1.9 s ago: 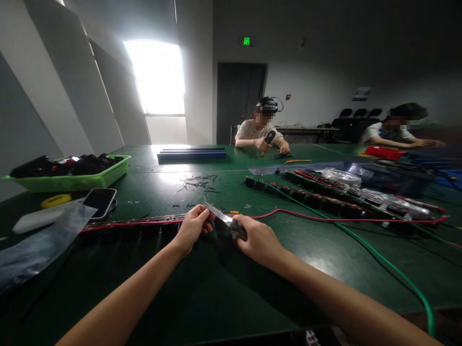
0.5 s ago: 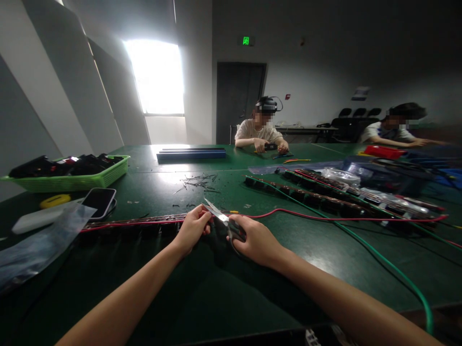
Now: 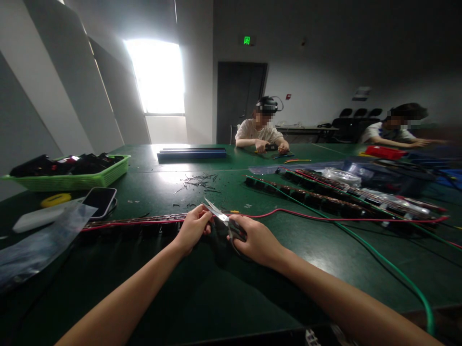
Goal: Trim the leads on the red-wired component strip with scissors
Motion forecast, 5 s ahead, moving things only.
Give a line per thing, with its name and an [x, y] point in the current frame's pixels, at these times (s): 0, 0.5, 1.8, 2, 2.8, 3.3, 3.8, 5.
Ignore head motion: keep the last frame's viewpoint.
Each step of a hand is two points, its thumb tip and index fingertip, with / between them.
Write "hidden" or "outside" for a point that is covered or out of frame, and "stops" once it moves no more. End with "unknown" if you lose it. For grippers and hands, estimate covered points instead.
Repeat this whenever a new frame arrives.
right hand: [234, 238]/[227, 219] [234, 238]/[226, 218] [233, 233]/[231, 216] [230, 237]/[231, 218] [227, 241]/[230, 223] [227, 241]/[229, 223] [228, 236]/[229, 221] [225, 245]/[230, 225]

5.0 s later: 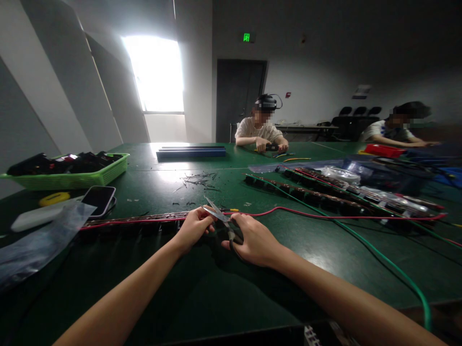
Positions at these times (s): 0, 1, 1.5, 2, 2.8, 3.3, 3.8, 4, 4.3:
black-handled scissors: [227, 222] [227, 221] [227, 220] [234, 213] [227, 222] stops
right hand: [225, 243]/[230, 223] [225, 242]/[230, 225] [225, 240]/[229, 224] [230, 231]/[236, 214] [226, 241]/[230, 223] stops

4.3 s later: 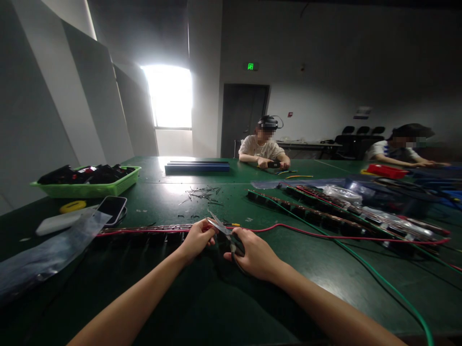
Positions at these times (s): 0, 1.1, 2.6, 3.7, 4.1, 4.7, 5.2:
black-handled scissors: [229, 234] [233, 233] [230, 234] [232, 234] [238, 226] [232, 234] [232, 234]
right hand: [228, 255]/[231, 236] [230, 247]/[234, 234] [228, 254]/[234, 236] [229, 251]/[233, 232] [235, 240]/[241, 228] [230, 254]/[235, 233] [229, 254]/[233, 233]

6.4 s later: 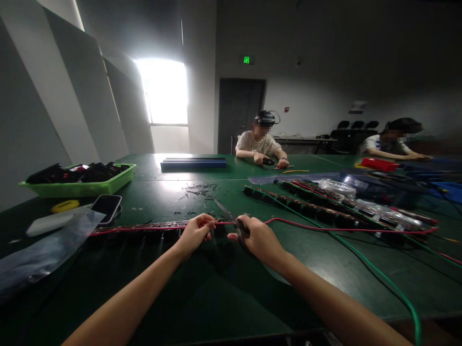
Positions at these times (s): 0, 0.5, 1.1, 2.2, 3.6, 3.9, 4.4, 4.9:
black-handled scissors: [235, 222] [229, 229] stops
right hand: [231, 233]/[238, 224] [227, 247]/[233, 228] [225, 249]/[233, 234] [226, 248]/[233, 232] [226, 249]/[231, 226] [226, 250]/[232, 229] [226, 250]/[230, 228] [226, 249]/[232, 231]

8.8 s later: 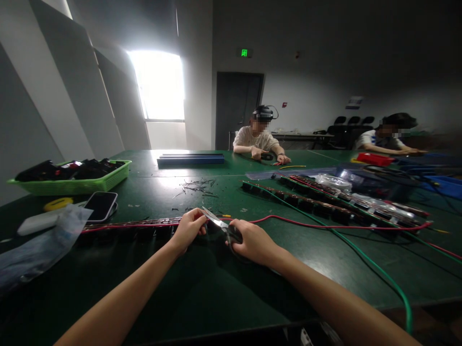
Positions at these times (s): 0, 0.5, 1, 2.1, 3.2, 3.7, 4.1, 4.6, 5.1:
right hand: [231, 242]/[230, 230] [231, 242]/[229, 229] [232, 242]/[227, 228] [232, 241]/[228, 226] [231, 234]/[232, 225] [228, 245]/[232, 227] [228, 246]/[231, 227] [222, 249]/[231, 227] [224, 246]/[231, 230]

